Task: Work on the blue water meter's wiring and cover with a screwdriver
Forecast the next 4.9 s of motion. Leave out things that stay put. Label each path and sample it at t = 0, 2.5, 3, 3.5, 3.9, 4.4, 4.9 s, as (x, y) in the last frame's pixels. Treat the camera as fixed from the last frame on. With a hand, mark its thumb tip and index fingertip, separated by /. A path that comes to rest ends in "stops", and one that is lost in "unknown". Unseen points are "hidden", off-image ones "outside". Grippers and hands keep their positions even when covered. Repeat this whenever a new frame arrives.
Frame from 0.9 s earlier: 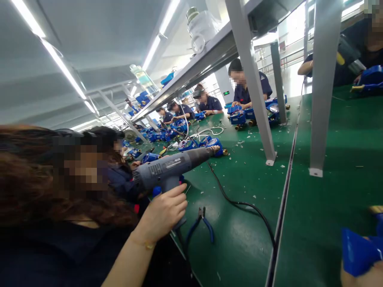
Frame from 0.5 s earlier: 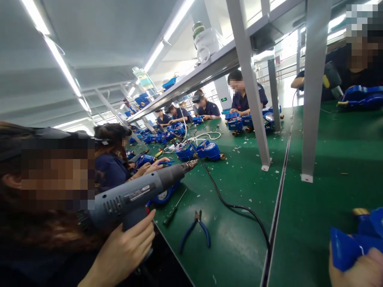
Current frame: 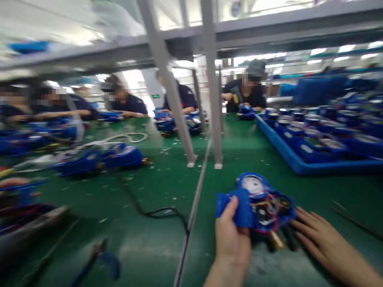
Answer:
blue plastic meter cover: (235, 209) (230, 201) (231, 201) (231, 202) (233, 203) (234, 204) (242, 204)
orange and black screwdriver: (290, 235) hidden hidden hidden (260, 186) (262, 184) (256, 187)
left hand: (224, 199)/(225, 197) (230, 191)/(234, 191) (231, 191)/(236, 197) (232, 190)/(228, 188) (235, 192)/(230, 188) (235, 192)/(230, 187) (240, 196)/(230, 190)

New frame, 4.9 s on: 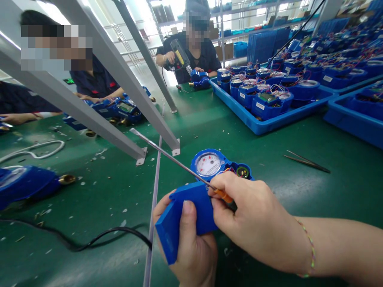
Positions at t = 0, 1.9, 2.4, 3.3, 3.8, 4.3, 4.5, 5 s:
blue plastic meter cover: (186, 216) hidden (188, 206) (188, 203) (188, 205) (192, 211) (203, 210) (205, 213)
orange and black screwdriver: (203, 182) (210, 166) (209, 165) (216, 157) (199, 270) (218, 187) (225, 158) (211, 169)
right hand: (219, 196)/(208, 198) (209, 203)/(214, 185) (210, 202)/(216, 188) (212, 186)/(220, 179) (218, 254)/(195, 257) unknown

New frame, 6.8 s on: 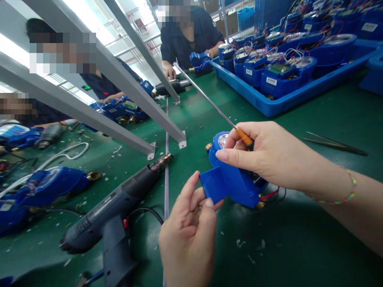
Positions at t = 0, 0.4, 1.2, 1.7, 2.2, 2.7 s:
blue water meter body: (226, 153) (230, 152) (242, 162) (215, 155) (215, 165) (215, 165)
blue plastic meter cover: (230, 182) (232, 195) (260, 205) (237, 191) (234, 190) (249, 197)
orange and black screwdriver: (229, 122) (215, 138) (307, 162) (249, 132) (261, 142) (264, 178)
dark gray heat gun: (114, 211) (114, 211) (114, 211) (114, 211) (114, 211) (126, 211)
left hand: (212, 198)/(195, 177) (201, 184)/(236, 201) (266, 229)/(248, 185) (248, 207)/(237, 177) (237, 201)/(236, 178) (240, 217)/(250, 180)
right hand: (218, 156)/(228, 157) (228, 183)/(231, 172) (300, 170)/(294, 169) (242, 144)/(243, 139) (269, 141)/(268, 134) outside

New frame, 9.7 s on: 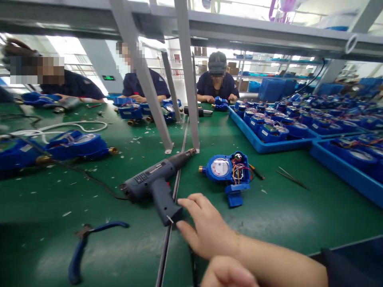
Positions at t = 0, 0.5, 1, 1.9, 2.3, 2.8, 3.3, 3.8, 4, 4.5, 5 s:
blue plastic meter cover: (236, 194) (236, 194) (241, 196) (241, 197) (243, 198) (244, 200) (246, 201) (245, 201) (246, 201) (248, 201) (251, 197)
orange and black screwdriver: (254, 170) (254, 161) (283, 187) (295, 214) (285, 203) (282, 197) (276, 199) (276, 215) (276, 211) (273, 214) (289, 218)
right hand: (182, 225)/(179, 201) (256, 168)/(258, 159) (287, 194)/(280, 192) (308, 231)/(298, 223) (303, 214)/(289, 207) (306, 205)/(288, 201) (300, 201)/(284, 200) (302, 229)/(283, 216) (304, 224)/(284, 213) (296, 228)/(278, 216) (306, 231)/(291, 217)

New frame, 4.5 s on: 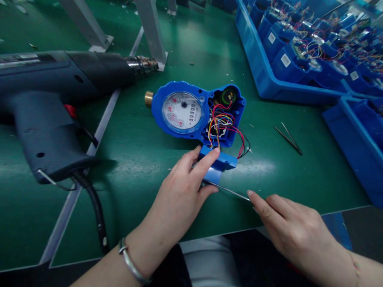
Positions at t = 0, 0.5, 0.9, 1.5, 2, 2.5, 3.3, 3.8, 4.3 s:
blue plastic meter cover: (216, 164) (222, 161) (231, 156) (232, 155) (232, 156) (232, 155) (228, 160) (217, 164) (215, 165)
orange and black screwdriver: (245, 198) (264, 202) (265, 202) (265, 197) (264, 195) (258, 197) (278, 155) stops
left hand: (211, 185)/(216, 151) (207, 182)/(223, 150) (216, 170)/(224, 151) (217, 167)/(225, 150) (217, 169)/(227, 151) (218, 168)/(227, 151) (212, 160)/(220, 141) (207, 161)/(196, 139) (213, 164)/(205, 145)
right hand: (268, 214)/(250, 195) (278, 215)/(266, 196) (281, 221)/(267, 201) (281, 223)/(267, 201) (290, 224)/(267, 198) (280, 223)/(261, 197) (236, 180)/(231, 172) (210, 195)/(223, 196) (215, 187)/(222, 194)

